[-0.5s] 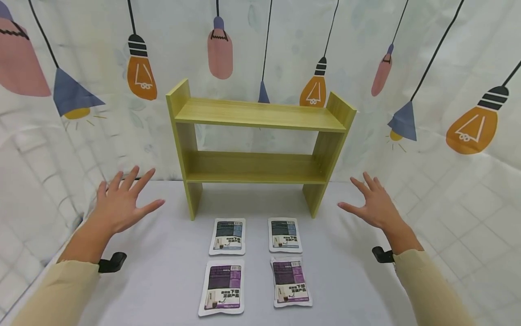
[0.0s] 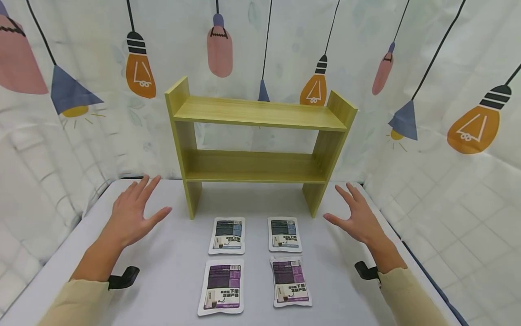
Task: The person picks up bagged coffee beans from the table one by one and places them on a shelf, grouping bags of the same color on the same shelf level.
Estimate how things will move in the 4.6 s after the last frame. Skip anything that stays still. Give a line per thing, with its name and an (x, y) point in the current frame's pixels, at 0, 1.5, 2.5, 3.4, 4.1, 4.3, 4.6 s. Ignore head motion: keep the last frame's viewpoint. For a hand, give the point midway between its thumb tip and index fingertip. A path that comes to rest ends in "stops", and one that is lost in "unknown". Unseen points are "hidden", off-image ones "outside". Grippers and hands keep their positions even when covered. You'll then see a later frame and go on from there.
left hand: (153, 194) (164, 163) (171, 155) stops
right hand: (325, 203) (288, 219) (281, 220) (279, 229) stops

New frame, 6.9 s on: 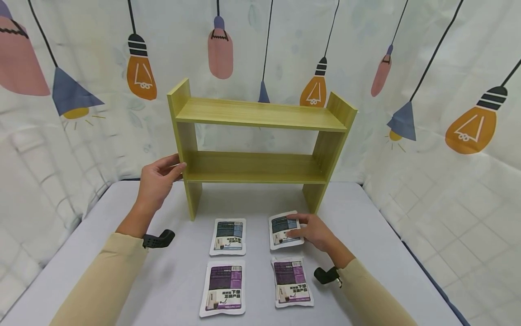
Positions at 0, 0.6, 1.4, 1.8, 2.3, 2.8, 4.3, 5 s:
teal and white coffee bag: (286, 230) (288, 227) (291, 222) (293, 218) (295, 213) (296, 207) (303, 182) (308, 170)
right hand: (279, 229) (282, 225) (287, 219) (289, 216) (291, 211) (293, 205) (302, 179) (308, 166)

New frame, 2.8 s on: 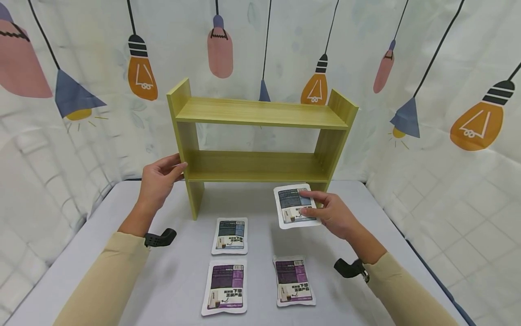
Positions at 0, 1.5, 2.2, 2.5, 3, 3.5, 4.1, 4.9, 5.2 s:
teal and white coffee bag: (296, 206) (303, 181) (308, 169) (310, 163) (311, 153) (312, 143) (308, 131) (307, 127) (307, 126)
right hand: (293, 204) (302, 178) (308, 164) (310, 158) (310, 148) (313, 135) (309, 123) stops

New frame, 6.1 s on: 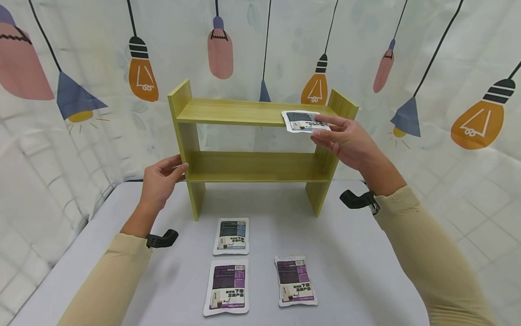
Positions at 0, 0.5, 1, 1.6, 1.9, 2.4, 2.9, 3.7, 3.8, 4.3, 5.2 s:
teal and white coffee bag: (305, 121) (304, 119) (303, 116) (301, 114) stops
right hand: (307, 120) (308, 119) (306, 117) (306, 117) (305, 117) (304, 116) (303, 116) (303, 114) (303, 114) (302, 134) (267, 183)

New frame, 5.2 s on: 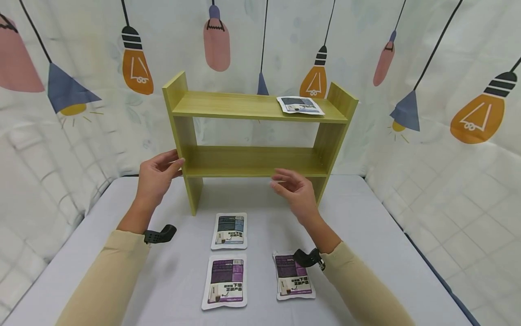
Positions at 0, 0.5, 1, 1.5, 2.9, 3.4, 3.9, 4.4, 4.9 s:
right hand: (265, 178) (247, 196) (237, 207) (231, 215) (225, 227) (223, 229) stops

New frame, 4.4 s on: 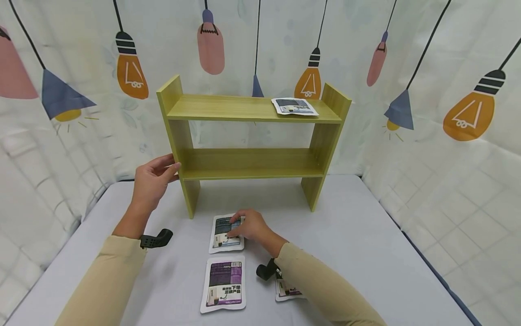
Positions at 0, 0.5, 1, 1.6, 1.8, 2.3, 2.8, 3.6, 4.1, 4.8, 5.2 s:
teal and white coffee bag: (227, 233) (227, 233) (227, 233) (227, 232) (227, 232) (229, 231) (229, 230) (230, 229) (229, 228) (227, 222) (227, 217)

